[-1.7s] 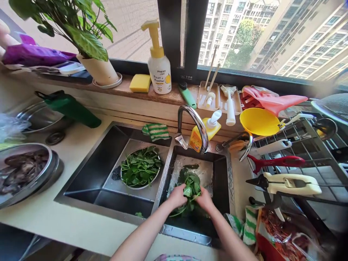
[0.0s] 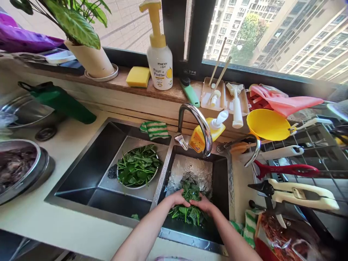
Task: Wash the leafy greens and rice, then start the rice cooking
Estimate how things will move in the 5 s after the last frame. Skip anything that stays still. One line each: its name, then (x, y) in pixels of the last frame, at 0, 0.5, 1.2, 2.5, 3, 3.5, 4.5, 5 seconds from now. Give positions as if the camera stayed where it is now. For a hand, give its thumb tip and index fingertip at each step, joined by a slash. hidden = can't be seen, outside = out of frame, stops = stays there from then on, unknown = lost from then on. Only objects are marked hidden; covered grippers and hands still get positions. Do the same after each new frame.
large bunch of leafy greens: (190, 199) (202, 200) (197, 194) (140, 159) (137, 159) (138, 162) stops
small handful of leafy greens: hidden hidden hidden (189, 182) (189, 182) (189, 182) (187, 206) (189, 194)
left hand: (191, 207)/(189, 193) (197, 217)/(200, 189) (197, 208)/(198, 189) (137, 163)/(139, 158) (132, 165)/(131, 156) (135, 164)/(136, 152) unknown
right hand: (189, 201)/(192, 194) (209, 206)/(207, 187) (200, 194)/(201, 186) (138, 164)/(138, 160) (140, 166)/(141, 157) (151, 170)/(154, 168) (188, 215)/(189, 202) (193, 200)/(191, 189)

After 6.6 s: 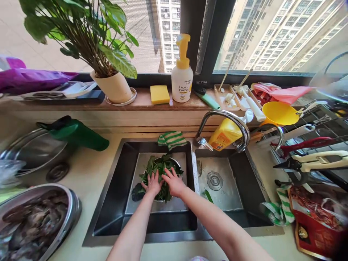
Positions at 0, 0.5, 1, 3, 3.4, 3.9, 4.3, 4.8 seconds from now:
round metal sink stopper: (214, 181) (214, 181) (214, 181) hidden (219, 178) (240, 188) (238, 194) (257, 184)
left hand: (164, 179)/(159, 170) (164, 173)/(159, 162) (168, 179)/(169, 169) (161, 224)/(161, 214) (170, 217)/(171, 207) (184, 220)/(183, 208) (192, 222)/(190, 210) (189, 231)/(187, 218)
right hand: (172, 188)/(161, 176) (205, 174)/(201, 166) (203, 191)/(200, 187) unknown

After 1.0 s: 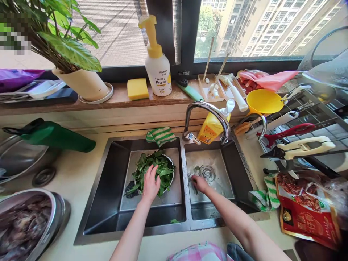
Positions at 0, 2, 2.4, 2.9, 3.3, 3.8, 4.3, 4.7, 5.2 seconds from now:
round metal sink stopper: (207, 173) hidden (210, 170) (225, 180) (225, 185) (243, 174) (261, 163) stops
red seasoning packet: (306, 210) (306, 210) (306, 210) (306, 210) (306, 210) (306, 210) (306, 210) (301, 210) outside
left hand: (156, 176)/(157, 166) (148, 220)/(149, 210) (156, 213)/(158, 204) (169, 215)/(170, 203) (177, 216)/(177, 204) (174, 225)/(174, 213) (190, 218)/(189, 207) (226, 221)/(223, 210) outside/(298, 244)

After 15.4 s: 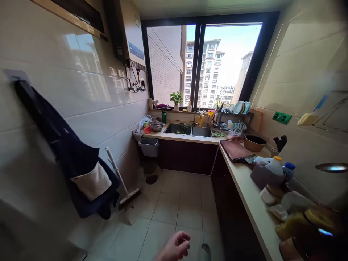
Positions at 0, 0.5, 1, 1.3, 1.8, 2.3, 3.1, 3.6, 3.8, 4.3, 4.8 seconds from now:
left hand: (189, 242)/(187, 240) (175, 165)/(173, 169) (180, 133)/(178, 136) (194, 127)/(193, 130) (188, 127)/(186, 131) (188, 126)/(187, 130) (198, 128)/(198, 129) (202, 125)/(201, 125) (196, 125)/(197, 126) (194, 128)/(193, 130) (203, 119)/(203, 120)

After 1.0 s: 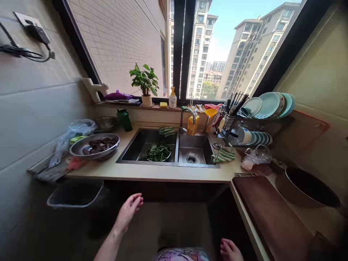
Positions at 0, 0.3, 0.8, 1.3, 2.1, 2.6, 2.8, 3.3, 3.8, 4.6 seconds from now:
left hand: (142, 199)/(141, 197) (181, 163)/(181, 165) (168, 156)/(166, 161) (171, 148)/(169, 153) (189, 143)/(189, 145) (196, 135)/(195, 135) (187, 137)/(187, 137) (181, 147)/(181, 150) (198, 126)/(199, 127) (187, 145)/(187, 149)

